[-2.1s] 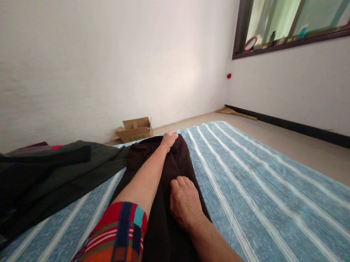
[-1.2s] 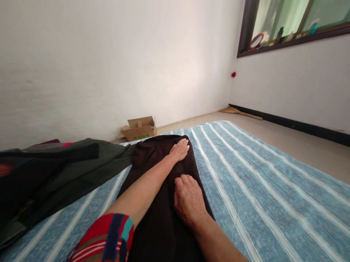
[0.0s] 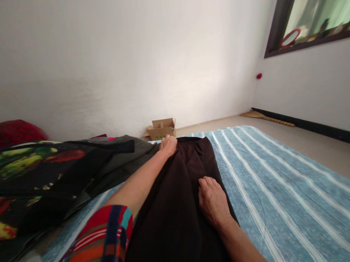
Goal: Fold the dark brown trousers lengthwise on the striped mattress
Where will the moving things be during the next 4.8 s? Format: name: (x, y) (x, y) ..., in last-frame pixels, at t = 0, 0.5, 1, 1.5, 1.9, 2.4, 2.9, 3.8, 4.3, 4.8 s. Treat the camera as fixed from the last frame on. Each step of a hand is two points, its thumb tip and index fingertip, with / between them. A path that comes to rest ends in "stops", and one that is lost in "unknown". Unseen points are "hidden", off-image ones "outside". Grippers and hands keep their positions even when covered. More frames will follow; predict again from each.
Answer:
dark brown trousers: (179, 198) (182, 199) (183, 199) (183, 201) (182, 202) (183, 200) (183, 216) outside outside outside
left hand: (176, 146)/(177, 146) (172, 143)/(171, 140) (169, 144)/(169, 141) (166, 153)/(170, 151) (166, 154)/(171, 153) (176, 153)/(175, 149) (196, 170)/(191, 162) (201, 216)/(199, 196) outside outside
right hand: (203, 188)/(199, 189) (203, 187)/(199, 187) (203, 187)/(200, 188) (203, 187)/(199, 187) (203, 187)/(200, 187) (203, 188)/(199, 188) (204, 187)/(201, 187) (206, 201)/(205, 192) outside/(206, 245) outside/(205, 247)

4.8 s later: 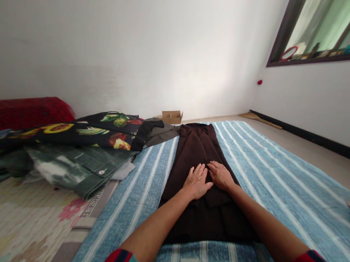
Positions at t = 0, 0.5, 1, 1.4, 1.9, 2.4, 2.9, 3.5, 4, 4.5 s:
dark brown trousers: (202, 186) (201, 186) (199, 179) (198, 176) (197, 171) (196, 166) (196, 168) (197, 170) stops
left hand: (213, 183)/(208, 169) (212, 183)/(208, 169) (212, 184)/(207, 169) (212, 183)/(207, 170) (206, 163)/(202, 156) (204, 167)/(203, 158) stops
right hand: (210, 170)/(207, 165) (210, 170)/(206, 165) (210, 171)/(207, 165) (210, 172)/(207, 166) (202, 149)/(199, 151) (200, 153)/(197, 154) (198, 153)/(199, 158) (201, 152)/(200, 155) (198, 154)/(199, 156) (199, 155)/(199, 157)

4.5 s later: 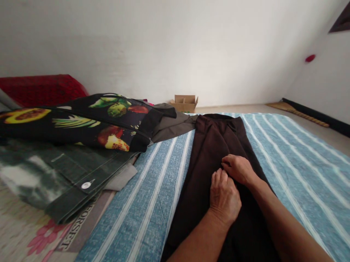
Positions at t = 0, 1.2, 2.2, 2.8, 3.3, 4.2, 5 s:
dark brown trousers: (221, 188) (220, 179) (228, 195) (240, 221) (237, 227) (238, 225) (237, 223)
left hand: (233, 185)/(232, 175) (228, 182)/(231, 176) (232, 180)/(233, 176) (233, 171)/(234, 174) outside/(272, 244) outside/(274, 256) outside/(235, 259)
right hand: (224, 163)/(223, 166) (226, 160)/(224, 164) (245, 148)/(244, 151) (306, 195)/(303, 199) (305, 198)/(303, 201) (300, 199)/(298, 201) (290, 214)/(300, 229)

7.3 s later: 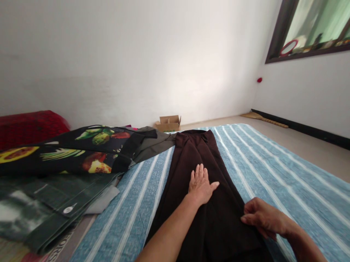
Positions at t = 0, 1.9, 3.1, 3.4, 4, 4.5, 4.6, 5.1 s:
dark brown trousers: (201, 198) (200, 191) (199, 193) (200, 194) (200, 194) stops
left hand: (218, 181)/(206, 169) (215, 185)/(213, 177) (215, 185)/(212, 177) (216, 184)/(212, 176) stops
right hand: (240, 220)/(253, 225) (198, 172)/(199, 172) unknown

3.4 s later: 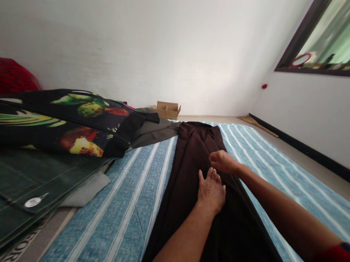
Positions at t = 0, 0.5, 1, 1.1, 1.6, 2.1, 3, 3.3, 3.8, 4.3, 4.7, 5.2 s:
dark brown trousers: (205, 193) (207, 194) (206, 195) (206, 196) (205, 201) (202, 201) (235, 195) (240, 197) (244, 201) (237, 197) (233, 198) (231, 195)
left hand: (226, 185)/(219, 175) (226, 186)/(221, 175) (226, 186)/(221, 175) (226, 185)/(220, 175) (227, 188)/(223, 173) (224, 187)/(209, 171) (217, 181)/(208, 167) (216, 180)/(207, 167) (218, 182)/(208, 167) (218, 169)/(205, 157) stops
right hand: (214, 163)/(212, 165) (206, 166)/(207, 168) (207, 166)/(206, 168) (209, 165)/(208, 168) (217, 182)/(217, 186) (224, 197)/(224, 201) (225, 199)/(221, 196) (226, 198)/(220, 195) stops

